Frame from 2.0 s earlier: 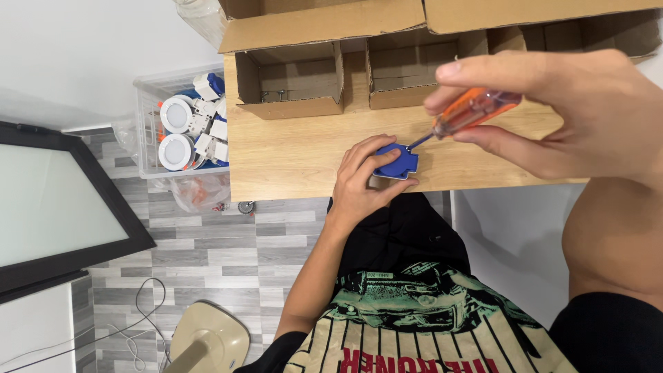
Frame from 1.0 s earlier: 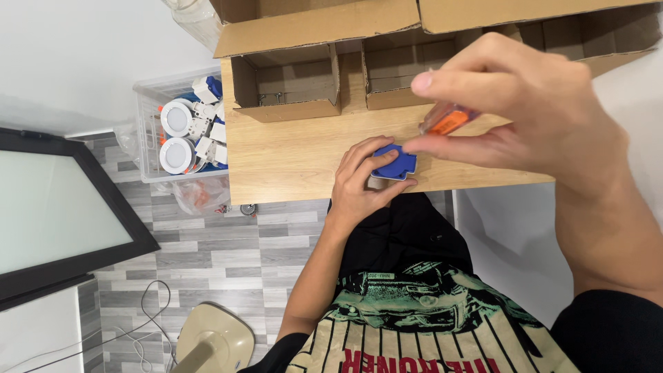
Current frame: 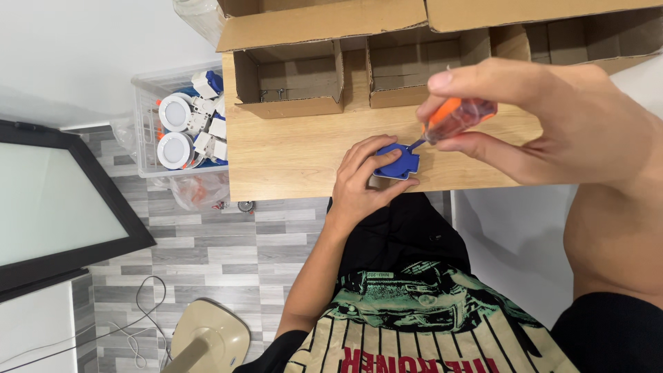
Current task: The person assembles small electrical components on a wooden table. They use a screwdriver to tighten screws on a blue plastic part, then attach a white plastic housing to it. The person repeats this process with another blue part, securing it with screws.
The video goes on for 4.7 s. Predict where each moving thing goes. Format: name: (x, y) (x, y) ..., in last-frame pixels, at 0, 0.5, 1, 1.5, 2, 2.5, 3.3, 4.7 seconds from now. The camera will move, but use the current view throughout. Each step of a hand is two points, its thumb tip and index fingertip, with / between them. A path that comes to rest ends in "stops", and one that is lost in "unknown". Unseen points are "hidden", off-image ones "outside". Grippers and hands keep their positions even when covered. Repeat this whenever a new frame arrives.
orange-handled screwdriver: (453, 119) (453, 115) (456, 116) (445, 108) (445, 108) (442, 123) stops
right hand: (446, 145)/(439, 86) (452, 136)/(440, 74) (443, 134)/(430, 79) (415, 134)/(433, 54) (413, 125)/(435, 60) (434, 147)/(429, 89) (418, 147)/(428, 87) (422, 161)/(422, 91)

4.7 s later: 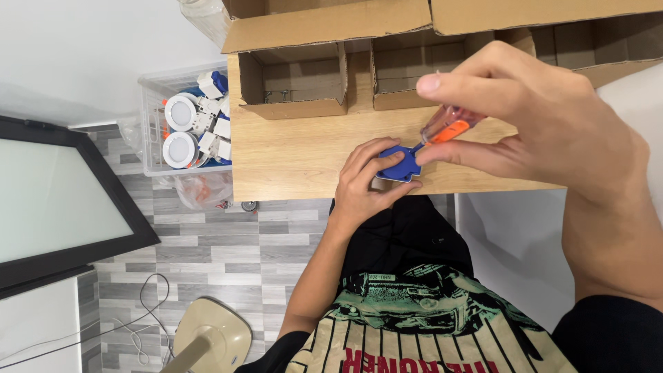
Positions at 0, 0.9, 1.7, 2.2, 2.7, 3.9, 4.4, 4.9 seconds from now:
orange-handled screwdriver: (446, 125) (439, 119) (438, 124) (443, 131) (444, 89) (387, 82) (468, 167) (469, 196)
small metal screw: hidden hidden hidden hidden hidden (275, 80) (319, 164) (339, 196)
left hand: (421, 184)/(401, 155) (422, 183)/(399, 156) (422, 182)/(398, 157) (418, 184)/(395, 156) (423, 187)/(398, 151) (414, 191)/(385, 141) (315, 183)/(310, 164) (339, 200)/(334, 195)
right hand: (424, 162)/(425, 93) (408, 128)/(434, 83) (422, 136)/(439, 90) (424, 138)/(451, 106) (470, 100)/(477, 59) (415, 93)/(462, 71) (513, 177)/(558, 160) (518, 205)/(565, 191)

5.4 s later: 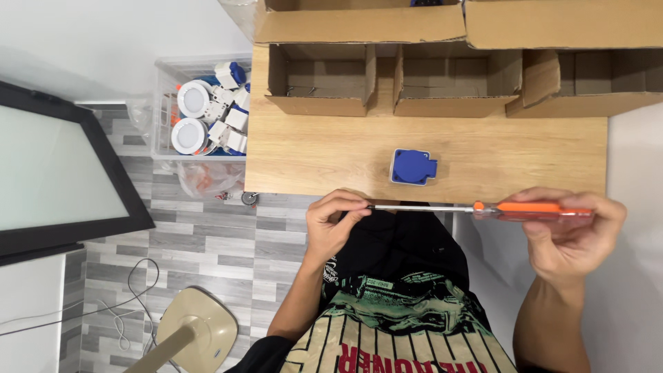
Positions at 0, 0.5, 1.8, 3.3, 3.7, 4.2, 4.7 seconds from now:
orange-handled screwdriver: (487, 210) (554, 195) (500, 166) (486, 178) (482, 187) (487, 182) (489, 186)
small metal screw: (368, 207) (424, 196) (431, 179) stops
left hand: (369, 209)/(367, 206) (399, 197)/(399, 159) (417, 188)/(414, 152) stops
right hand: (529, 223)/(572, 206) (635, 209)/(594, 170) (482, 179)/(514, 126) (471, 194)/(494, 143) (454, 201)/(489, 169) (483, 202)/(493, 158) (447, 212)/(491, 164)

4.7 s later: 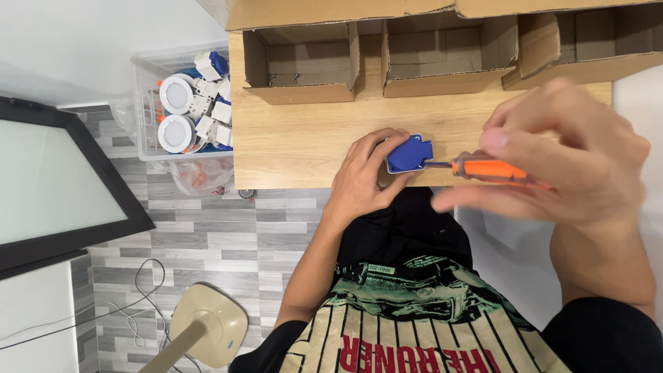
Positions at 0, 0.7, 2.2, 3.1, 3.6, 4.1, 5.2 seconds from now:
orange-handled screwdriver: (485, 168) (481, 175) (470, 177) (474, 147) (468, 113) (463, 92) (451, 97)
small metal screw: (417, 138) (417, 138) (417, 138) (417, 138) (400, 134) (413, 131) (420, 139)
small metal screw: (422, 165) (423, 166) (424, 165) (421, 160) (426, 148) hidden hidden
left hand: (412, 172)/(405, 135) (413, 173)/(407, 135) (414, 173)/(406, 136) (416, 178)/(395, 144) (424, 171)/(396, 143) (426, 177)/(407, 144) (399, 194)/(379, 139)
right hand: (441, 198)/(485, 143) (433, 194)/(469, 149) (430, 199)/(455, 144) (435, 163)/(482, 111) unknown

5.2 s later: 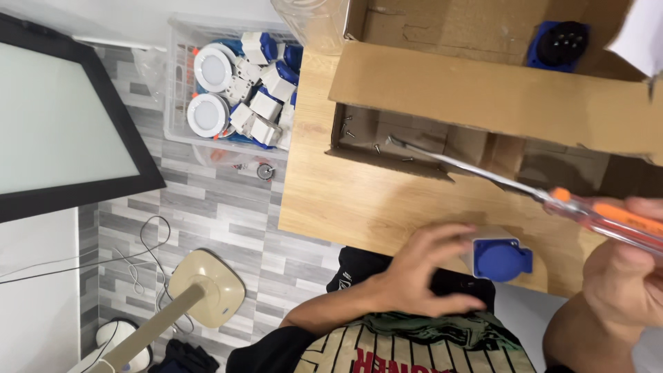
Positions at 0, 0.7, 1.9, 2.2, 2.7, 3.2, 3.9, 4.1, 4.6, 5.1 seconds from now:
orange-handled screwdriver: (565, 203) (584, 313) outside outside outside outside outside outside outside outside
blue socket with white housing: (499, 257) (499, 257) (499, 257) (499, 257) (488, 260) (484, 267) stops
small metal screw: (390, 140) (413, 267) (452, 330) (483, 324) (535, 318) (548, 357) outside outside (546, 360) (541, 351)
left hand: (478, 311)/(471, 242) (413, 274)/(411, 268) (447, 334)/(446, 331) (475, 321)/(511, 318) (489, 295)/(526, 282) (507, 317)/(518, 275) (493, 304)/(516, 280) stops
right hand: (640, 248)/(604, 212) (647, 355)/outside outside outside outside outside outside outside outside outside

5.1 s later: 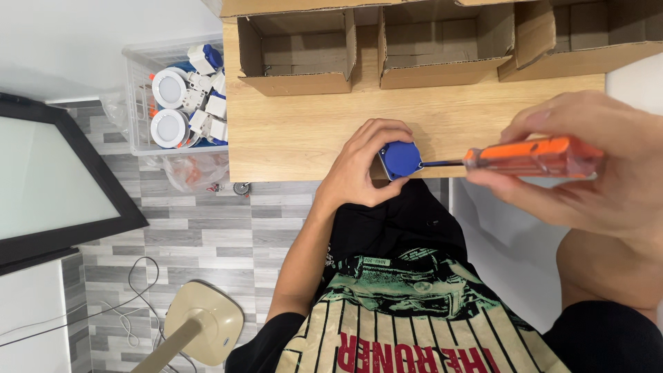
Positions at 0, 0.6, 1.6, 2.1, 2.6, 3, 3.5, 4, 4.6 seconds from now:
orange-handled screwdriver: (511, 159) (511, 171) (506, 178) (508, 183) (501, 170) (495, 170) (498, 177) (505, 175) (505, 170)
right hand: (472, 179)/(526, 124) (512, 187)/(512, 135) (475, 193)/(519, 150) (522, 200)/(510, 161) (519, 180)/(517, 149) (471, 193)/(503, 153) (508, 186)/(510, 170) (527, 187)/(514, 141) (517, 183)/(520, 134)

